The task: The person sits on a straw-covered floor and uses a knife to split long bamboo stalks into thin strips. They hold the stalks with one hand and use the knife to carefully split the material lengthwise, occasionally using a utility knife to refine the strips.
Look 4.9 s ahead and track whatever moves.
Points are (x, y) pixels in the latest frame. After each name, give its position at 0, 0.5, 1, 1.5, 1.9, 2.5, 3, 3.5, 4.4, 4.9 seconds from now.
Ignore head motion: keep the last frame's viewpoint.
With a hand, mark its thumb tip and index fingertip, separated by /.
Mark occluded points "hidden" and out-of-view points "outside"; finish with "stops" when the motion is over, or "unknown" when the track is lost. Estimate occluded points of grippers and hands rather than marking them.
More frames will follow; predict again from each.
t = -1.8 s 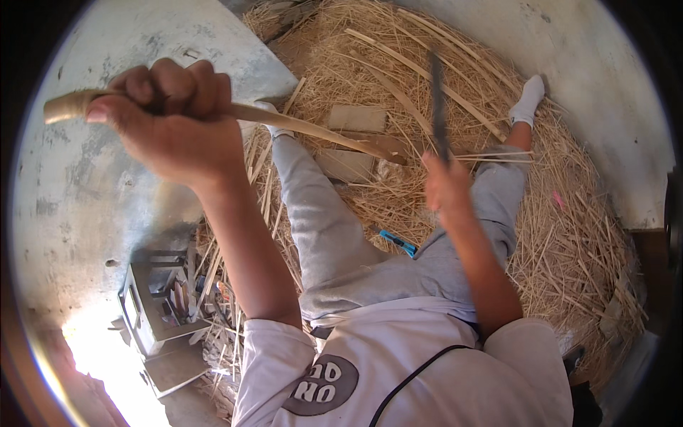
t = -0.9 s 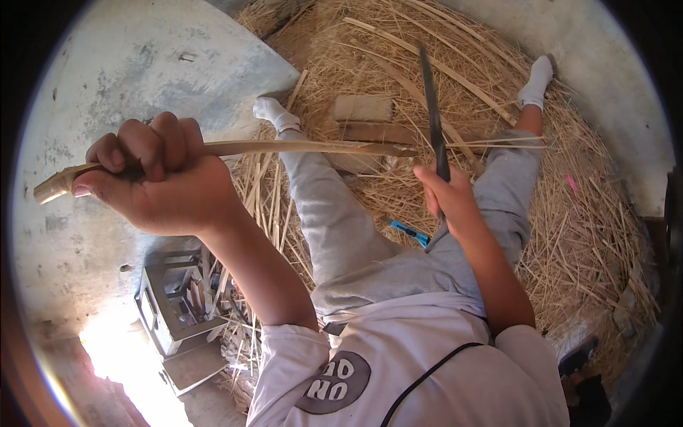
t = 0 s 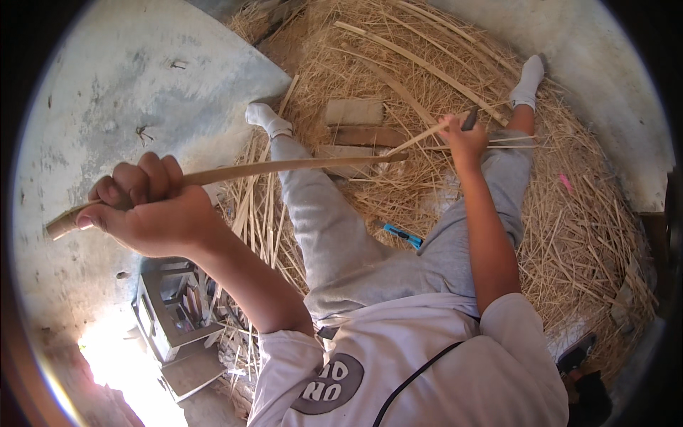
long bamboo strip: (256, 168) (255, 155) (243, 172) (251, 183) (245, 159) (263, 162) (257, 177) (262, 177) (232, 191) (233, 193)
large black knife: (471, 117) (451, 81) (538, 59) (469, 79) (405, 163) (543, 121) (542, 81) (490, 91) (393, 145) (413, 167)
left hand: (74, 222)/(118, 198) (60, 212)/(124, 173) (83, 218)/(124, 205) (89, 254)/(138, 233) (79, 203)/(129, 189) (78, 213)/(125, 201) (82, 234)/(126, 216) (85, 235)/(119, 211) (78, 243)/(119, 223) (90, 245)/(122, 228)
right hand: (447, 118)/(449, 122) (410, 114)/(424, 131) (519, 98)/(498, 108) (463, 120)/(461, 137) (408, 175)/(419, 191) (484, 126)/(466, 143) (504, 113)/(485, 134) (480, 109)/(476, 132) (379, 171)/(381, 175) (404, 175)/(416, 177)

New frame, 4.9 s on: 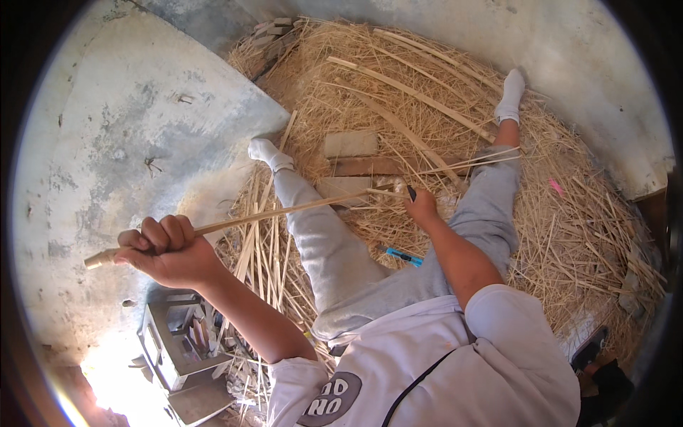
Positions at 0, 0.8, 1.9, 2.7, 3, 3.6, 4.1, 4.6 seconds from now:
long bamboo strip: (251, 218) (268, 230) (244, 203) (234, 209) (238, 217) (223, 167) (232, 182) (205, 198)
large black knife: (410, 191) (410, 183) (374, 194) (322, 181) (368, 197) (369, 198) (374, 190) (373, 175)
left hand: (114, 259)/(146, 247) (120, 318)/(165, 297) (86, 275)/(142, 252) (98, 270)/(149, 241) (107, 288)/(148, 260) (78, 191)/(133, 167) (105, 208)/(138, 195) (94, 260)/(140, 243)
right hand: (402, 199)/(413, 200) (398, 197)/(412, 193) (370, 201)/(381, 204) (351, 210)/(358, 206) (370, 212)/(376, 216) (367, 194)/(374, 198) (370, 201)/(379, 214) (375, 193)/(383, 202)

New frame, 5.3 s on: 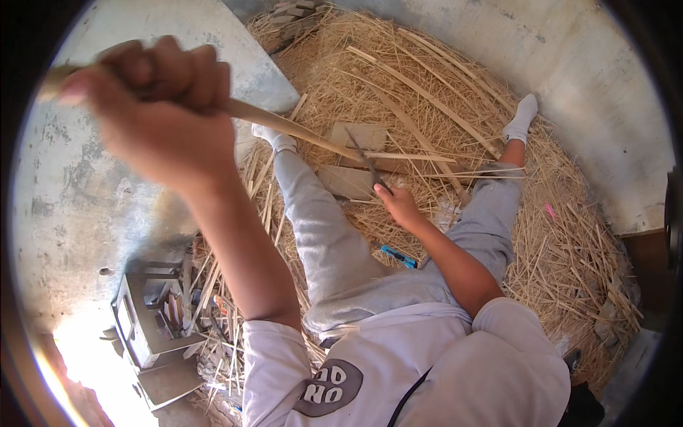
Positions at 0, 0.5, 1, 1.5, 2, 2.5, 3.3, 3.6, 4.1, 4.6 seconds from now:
long bamboo strip: (261, 117) (242, 164) (253, 120) (225, 166) (255, 112) (259, 120) (271, 125) (273, 131) (288, 163) (285, 165)
large black knife: (371, 169) (367, 162) (373, 148) (379, 134) (374, 182) (410, 162) (425, 188) stops
left hand: (51, 104)/(138, 101) (81, 197)/(143, 164) (92, 72)/(167, 62) (99, 185)/(142, 175) (131, 56)/(192, 67) (119, 73)/(175, 76) (149, 77)/(181, 97) (144, 90)/(172, 77) (157, 115)/(184, 134) (122, 125)/(177, 130)
right hand: (378, 186)/(390, 208) (388, 165)/(388, 191) (391, 152)/(389, 164) (390, 152)/(390, 180) (376, 198)/(385, 204) (405, 181)/(414, 195) (516, 308)/(516, 315) (499, 341)/(499, 345) (506, 344)/(505, 347) (556, 279)/(544, 281)

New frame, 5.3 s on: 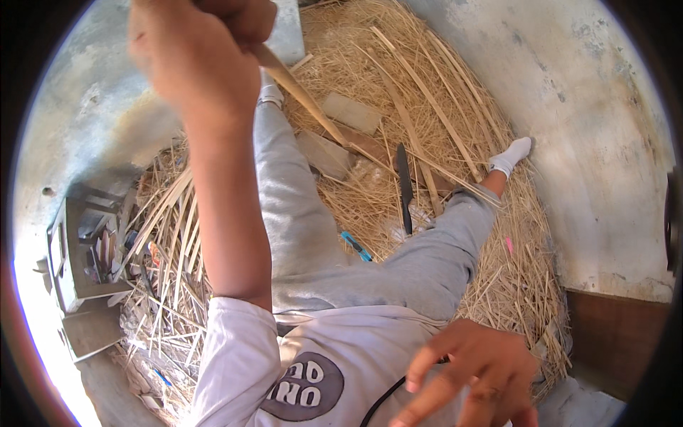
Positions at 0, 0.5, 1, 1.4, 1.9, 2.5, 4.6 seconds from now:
long bamboo strip: (283, 77) (286, 49) (415, 111) (434, 135) (412, 138) (308, 189) (301, 231)
large black knife: (404, 186) (410, 190) (412, 173) (414, 178) hidden hidden (410, 186)
right hand: outside (400, 216)/(413, 212) (406, 216)/(414, 215) (413, 210)/(419, 212) (417, 201)/(421, 206) (408, 185)/(412, 192) (402, 190)/(403, 201)

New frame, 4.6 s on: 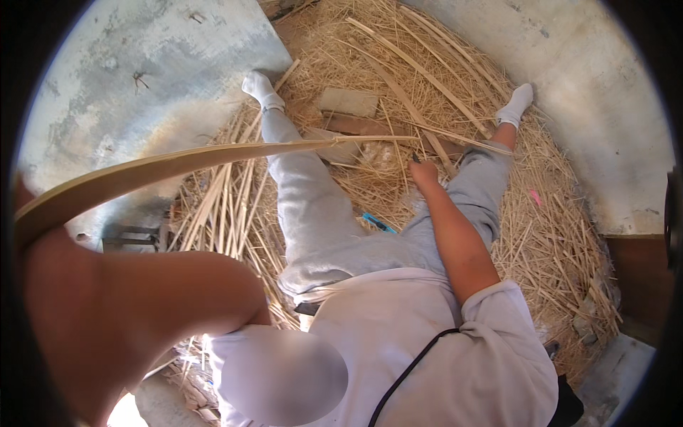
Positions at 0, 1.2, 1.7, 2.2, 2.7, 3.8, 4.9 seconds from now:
long bamboo strip: (197, 158) (270, 72) (233, 84) (243, 61) (241, 91) (272, 142) (269, 105)
large black knife: (415, 157) (380, 163) (400, 91) (374, 162) (360, 150) (357, 126) (373, 149)
right hand: (408, 163)/(413, 173) (374, 170)/(381, 171) (373, 122)/(386, 139) (368, 170)/(374, 174) (357, 166)/(364, 174) (356, 159)/(364, 167) (369, 163)/(373, 169)

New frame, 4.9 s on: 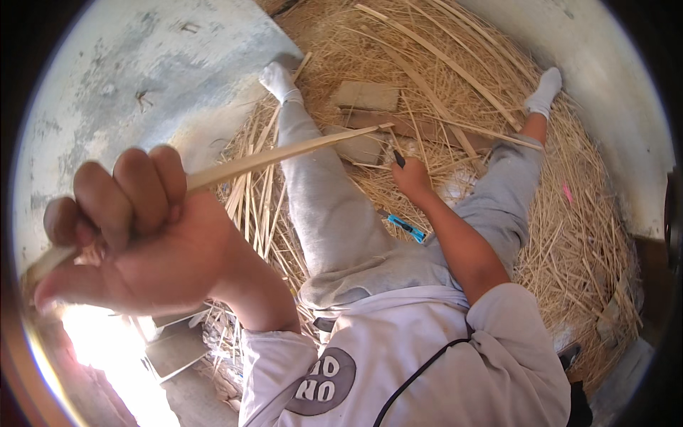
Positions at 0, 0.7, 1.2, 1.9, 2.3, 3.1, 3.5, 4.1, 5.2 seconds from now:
long bamboo strip: (251, 162) (234, 173) (248, 173) (255, 214) (237, 220) (330, 145) (478, 142) (575, 131) (444, 41)
large black knife: (396, 152) (382, 157) (400, 159) (410, 153) (429, 150) stops
blue utility knife: (406, 227) (406, 227) (406, 227) (406, 227) (406, 227) (410, 159) (529, 159) (622, 162) (468, 157)
left hand: (52, 324)/(97, 248) (64, 284)/(108, 230) (72, 299)/(111, 248) (112, 329)/(148, 320) (167, 406)/(179, 394) (207, 288)/(200, 273) (319, 226)/(345, 186) (408, 279)/(394, 259) (411, 266)/(414, 276)
right hand: (393, 164)/(398, 170) (384, 170)/(389, 171) (395, 171)/(402, 176) (408, 168)/(411, 175) (396, 197)/(402, 189) (412, 119)/(408, 133) (582, 100)/(549, 108) (611, 65)/(610, 86) (467, 115)/(478, 122)

